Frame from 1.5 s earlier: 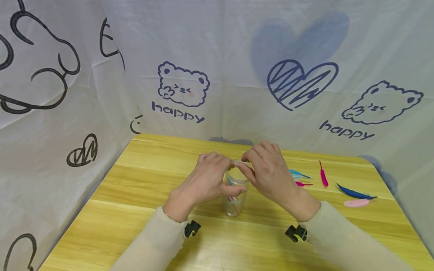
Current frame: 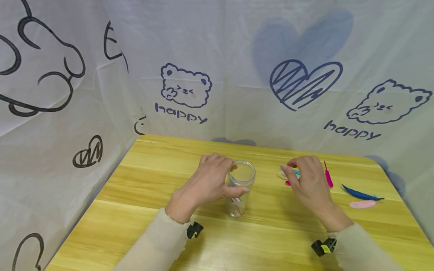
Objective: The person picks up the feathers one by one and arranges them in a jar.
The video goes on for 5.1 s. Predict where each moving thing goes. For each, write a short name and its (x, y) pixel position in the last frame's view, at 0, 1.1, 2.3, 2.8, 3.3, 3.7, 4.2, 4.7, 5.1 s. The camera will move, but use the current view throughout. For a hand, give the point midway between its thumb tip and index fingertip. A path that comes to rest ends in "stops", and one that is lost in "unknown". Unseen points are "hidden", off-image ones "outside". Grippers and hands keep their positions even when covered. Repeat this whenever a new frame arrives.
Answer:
magenta feather: (290, 183) (297, 184) (285, 188) (284, 196) (283, 197) (282, 196) (280, 192) (281, 195) (281, 192)
right hand: (280, 164) (296, 188) (286, 199) (287, 193) (286, 188) (284, 189) (284, 191) stops

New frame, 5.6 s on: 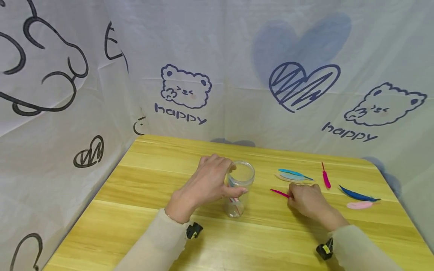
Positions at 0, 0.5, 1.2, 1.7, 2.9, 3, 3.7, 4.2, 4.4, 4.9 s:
magenta feather: (281, 193) (285, 191) (284, 190) (283, 186) (275, 165) (272, 160) (244, 155) (244, 161) (244, 160) (237, 199)
right hand: (285, 195) (288, 193) (286, 190) (285, 187) (278, 166) (275, 162) (244, 160) (244, 164) stops

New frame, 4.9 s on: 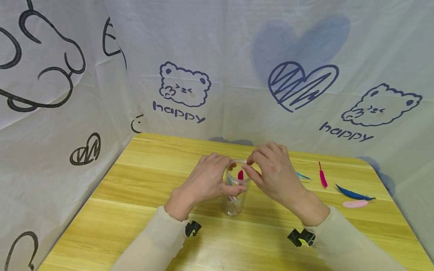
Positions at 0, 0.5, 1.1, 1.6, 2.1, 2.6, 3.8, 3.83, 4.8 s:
light pink feather: (356, 204) (356, 204) (356, 204) (356, 204) (356, 204) hidden hidden hidden (296, 201)
dark blue feather: (353, 194) (353, 194) (353, 194) (353, 194) (353, 194) (350, 193) (303, 185) stops
right hand: (243, 164) (244, 165) (245, 164) (264, 168) (298, 185) (332, 196) (293, 191) (294, 190) (300, 205)

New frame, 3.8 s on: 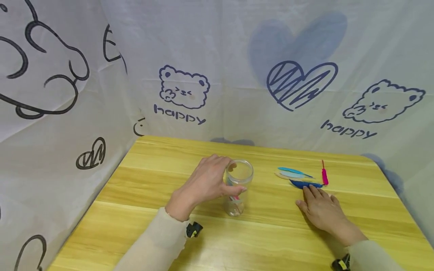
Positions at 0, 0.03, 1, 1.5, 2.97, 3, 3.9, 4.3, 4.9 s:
light pink feather: hidden hidden (298, 201) (288, 203) (286, 201) (286, 201) (284, 185) (282, 179) (272, 162)
right hand: (295, 190) (296, 190) (303, 205) (293, 202) (290, 199) (290, 199) (288, 185) (285, 180) (275, 166)

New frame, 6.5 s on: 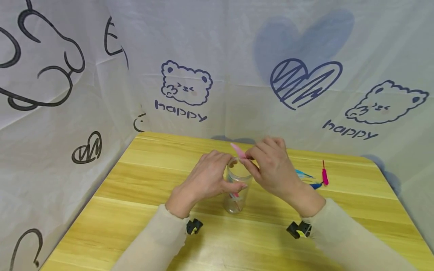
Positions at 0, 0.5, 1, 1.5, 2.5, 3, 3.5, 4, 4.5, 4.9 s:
light pink feather: (239, 152) (235, 197) stops
dark blue feather: (315, 186) (315, 186) (315, 186) (315, 186) (308, 188) (311, 187) (295, 186) (289, 187) stops
right hand: (241, 158) (242, 159) (263, 157) (296, 167) (307, 189) (306, 192) (293, 195) (291, 189) stops

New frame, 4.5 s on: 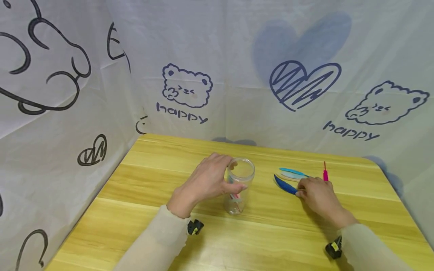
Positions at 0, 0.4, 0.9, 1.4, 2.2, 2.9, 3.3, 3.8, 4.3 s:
dark blue feather: (287, 187) (286, 186) (288, 188) (291, 189) (286, 178) (280, 163) (269, 143) (248, 149) (244, 159)
right hand: (291, 189) (290, 190) (293, 192) (297, 190) (293, 179) (283, 165) (267, 152) (246, 155) (244, 161)

